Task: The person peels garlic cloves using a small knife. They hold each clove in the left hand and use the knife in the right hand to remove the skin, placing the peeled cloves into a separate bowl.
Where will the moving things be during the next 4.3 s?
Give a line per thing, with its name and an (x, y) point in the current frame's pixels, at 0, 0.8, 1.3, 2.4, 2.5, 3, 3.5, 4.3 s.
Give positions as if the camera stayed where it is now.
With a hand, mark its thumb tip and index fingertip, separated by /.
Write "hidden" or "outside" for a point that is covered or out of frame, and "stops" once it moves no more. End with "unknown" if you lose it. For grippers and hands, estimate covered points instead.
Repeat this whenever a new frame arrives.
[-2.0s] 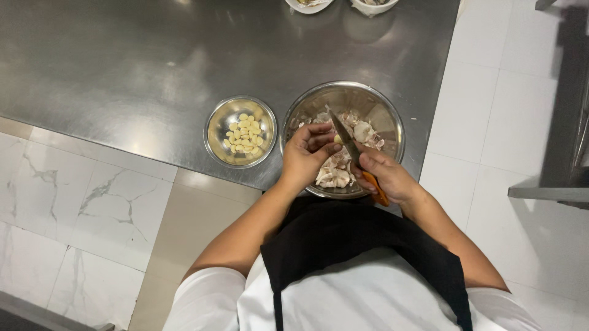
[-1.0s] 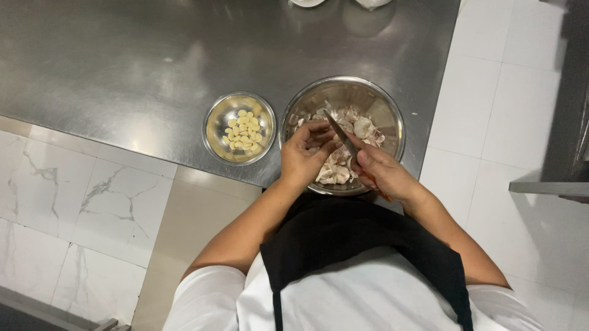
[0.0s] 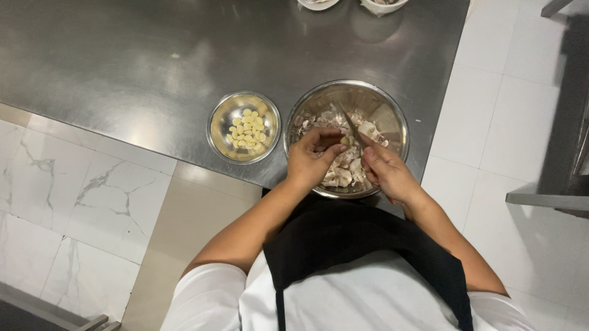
knife with orange handle: (363, 147) (365, 157) (363, 156) (360, 150) (361, 149) (357, 153) (369, 158) (373, 158)
garlic clove: (345, 141) (341, 139) (342, 139) (342, 140) (343, 140) (340, 138) (335, 136) (328, 136)
left hand: (341, 146)/(338, 132) (339, 144)/(337, 133) (341, 144)/(338, 134) (342, 146)/(338, 137) (342, 145)/(339, 135) (336, 142)/(337, 130) (329, 138)/(338, 124) (322, 138)/(330, 123)
right hand: (368, 148)/(355, 138) (376, 148)/(360, 165) (372, 149)/(362, 173) (365, 151)/(349, 139) (366, 149)/(350, 144) (367, 158)/(352, 132) (381, 150)/(362, 169) (377, 153)/(368, 133)

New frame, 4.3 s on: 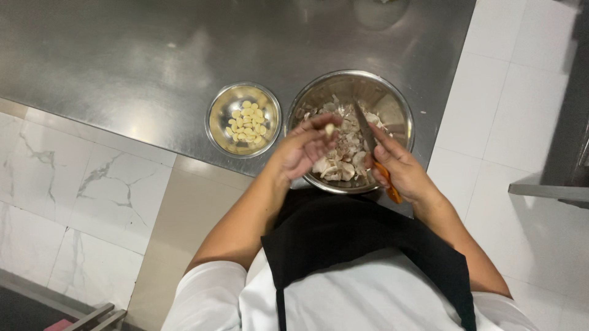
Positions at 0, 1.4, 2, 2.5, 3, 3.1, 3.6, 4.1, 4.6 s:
knife with orange handle: (375, 152) (398, 150) (386, 146) (356, 158) (364, 150) (375, 147) (362, 156) (357, 155) (367, 150)
garlic clove: hidden hidden (355, 138) (345, 135) (348, 141) (348, 137) (341, 133) (343, 133) (348, 137)
left hand: (323, 132)/(331, 116) (351, 134)/(353, 124) (348, 136)/(357, 134) (341, 135)/(346, 127) (343, 136)/(351, 133) (340, 133)/(351, 130) (336, 139)/(342, 126) (337, 141)/(344, 129) (343, 139)/(350, 132)
right hand: (379, 147)/(370, 126) (382, 160)/(386, 137) (372, 148)/(377, 121) (353, 173)/(351, 137) (368, 160)/(360, 134) (381, 147)/(361, 130) (360, 167)/(359, 133) (355, 167)/(351, 136) (367, 157)/(360, 133)

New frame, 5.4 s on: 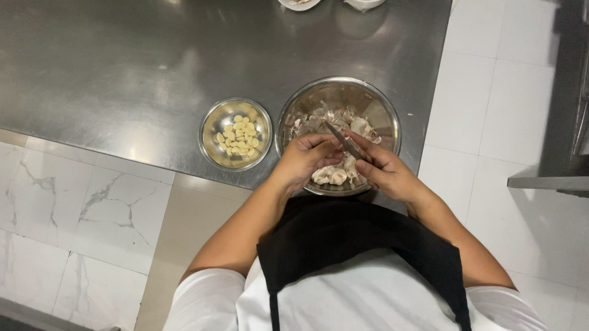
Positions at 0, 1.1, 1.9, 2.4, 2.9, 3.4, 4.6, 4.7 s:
knife with orange handle: (359, 154) (365, 157) (366, 158) (388, 155) (384, 154) (378, 143) (375, 150) (374, 150)
garlic clove: (340, 143) (337, 137) (341, 136) (343, 142) (345, 148) (347, 154) (335, 141) (335, 139)
left hand: (333, 142)/(342, 140) (337, 143)/(339, 127) (339, 140)/(340, 129) (333, 146)/(344, 136) (330, 161)/(336, 155) (349, 159)/(345, 148) (337, 145)/(337, 133) (337, 142)/(337, 130)
right hand: (357, 164)/(347, 134) (370, 152)/(348, 135) (371, 148)/(350, 135) (396, 137)/(361, 139) (389, 135)/(362, 142) (353, 154)/(359, 131) (369, 148)/(353, 137) (375, 142)/(351, 135)

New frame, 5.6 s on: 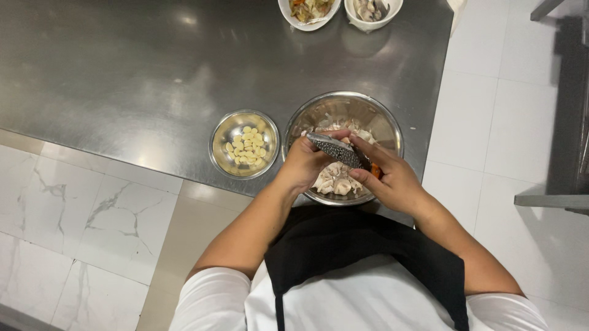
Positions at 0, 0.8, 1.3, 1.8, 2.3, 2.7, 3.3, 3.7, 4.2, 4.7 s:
knife with orange handle: (353, 159) (363, 160) (351, 160) (364, 156) (356, 160) (351, 156) (359, 151) (359, 158) (360, 161) (373, 155)
right hand: (351, 174)/(352, 137) (368, 156)/(351, 140) (349, 174)/(348, 137) (368, 156)/(356, 134) (352, 174)/(353, 136) (354, 167)/(352, 138) (361, 159)/(358, 136) (356, 163)/(353, 135) (367, 154)/(351, 146) (386, 140)/(349, 144)

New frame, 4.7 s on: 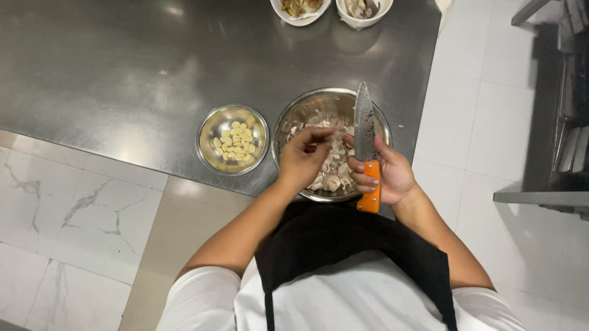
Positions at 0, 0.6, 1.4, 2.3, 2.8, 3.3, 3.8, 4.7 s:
knife with orange handle: (366, 150) (353, 160) (354, 157) (355, 157) (356, 160) (354, 160) (356, 160) (351, 159)
right hand: (378, 135)/(343, 138) (360, 157)/(341, 138) (366, 149)/(344, 157) (364, 149)/(347, 164) (364, 150)/(344, 149) (360, 154)/(340, 141) (363, 153)/(341, 153) (352, 166)/(346, 136)

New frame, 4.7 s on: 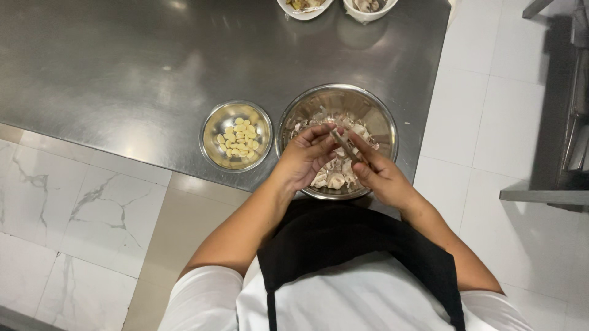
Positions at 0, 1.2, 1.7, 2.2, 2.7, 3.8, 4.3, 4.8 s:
knife with orange handle: (354, 158) (361, 151) (347, 159) (357, 151) (344, 163) (353, 152) (361, 148) (353, 161)
left hand: (328, 138)/(332, 126) (329, 141)/(335, 129) (328, 143)/(335, 132) (332, 144)/(341, 135) (326, 137)/(332, 131) (326, 142)/(332, 136) (328, 145)/(331, 125) (332, 148)/(334, 129)
right hand: (356, 166)/(350, 134) (359, 160)/(360, 126) (344, 170)/(343, 139) (360, 154)/(350, 134) (340, 176)/(341, 138) (359, 158)/(346, 139) (369, 146)/(358, 126) (363, 159)/(342, 135)

